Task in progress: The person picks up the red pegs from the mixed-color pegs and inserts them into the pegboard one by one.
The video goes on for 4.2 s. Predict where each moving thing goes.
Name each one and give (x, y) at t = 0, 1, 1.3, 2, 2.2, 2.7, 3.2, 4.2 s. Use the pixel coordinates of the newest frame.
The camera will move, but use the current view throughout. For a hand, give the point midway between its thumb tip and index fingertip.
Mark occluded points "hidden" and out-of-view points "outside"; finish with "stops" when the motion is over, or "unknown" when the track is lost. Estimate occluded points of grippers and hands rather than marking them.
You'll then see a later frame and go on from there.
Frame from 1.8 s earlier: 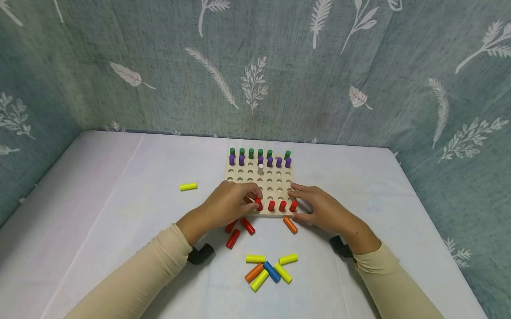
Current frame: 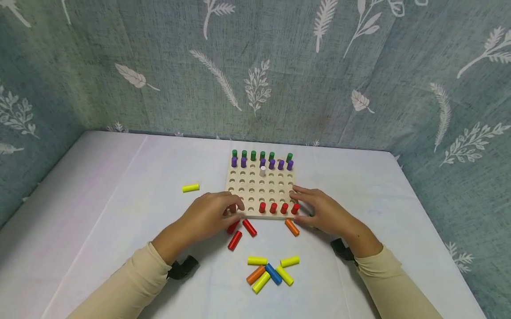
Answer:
red peg: (233, 227) (235, 222) (235, 221) (235, 224) (235, 224) (235, 223) (239, 215) (241, 207)
left hand: (236, 216) (231, 225) (231, 224) (230, 225) (231, 225) (232, 223) (236, 216) (238, 210)

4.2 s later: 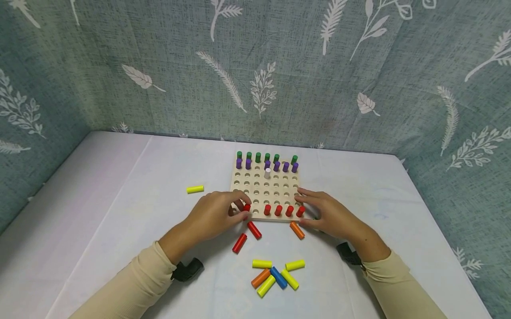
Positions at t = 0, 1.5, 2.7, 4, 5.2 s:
left hand: (243, 212) (247, 208) (248, 208) (250, 209) (238, 232)

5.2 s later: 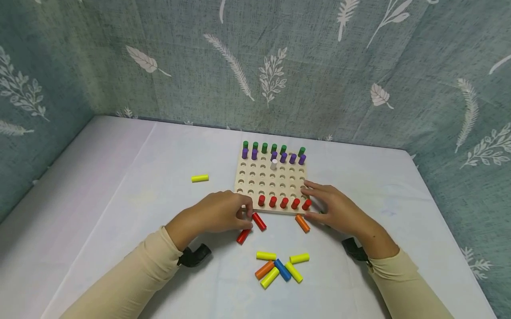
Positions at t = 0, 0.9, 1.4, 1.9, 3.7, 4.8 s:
red peg: (244, 236) (243, 236) (242, 236) (243, 234) (250, 208) (251, 199)
left hand: (243, 224) (244, 229) (243, 230) (243, 227) (250, 208) (250, 198)

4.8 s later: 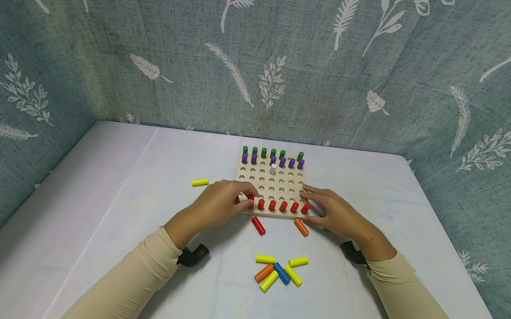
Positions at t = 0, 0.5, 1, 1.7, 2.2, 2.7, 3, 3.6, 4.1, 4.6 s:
left hand: (250, 201) (248, 202) (248, 203) (249, 206) (248, 203) (247, 203) (247, 205) (250, 200) (256, 217) (253, 225)

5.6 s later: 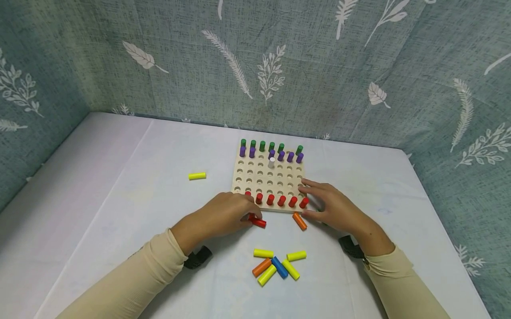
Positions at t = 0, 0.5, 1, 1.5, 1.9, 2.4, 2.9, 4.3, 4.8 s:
red peg: (258, 222) (258, 222) (257, 221) (253, 215) (244, 200) (241, 193) (238, 191) (236, 190) (233, 192)
left hand: (249, 223) (249, 223) (250, 219) (250, 210) (247, 205) (243, 197) (239, 195) (235, 196) (234, 200)

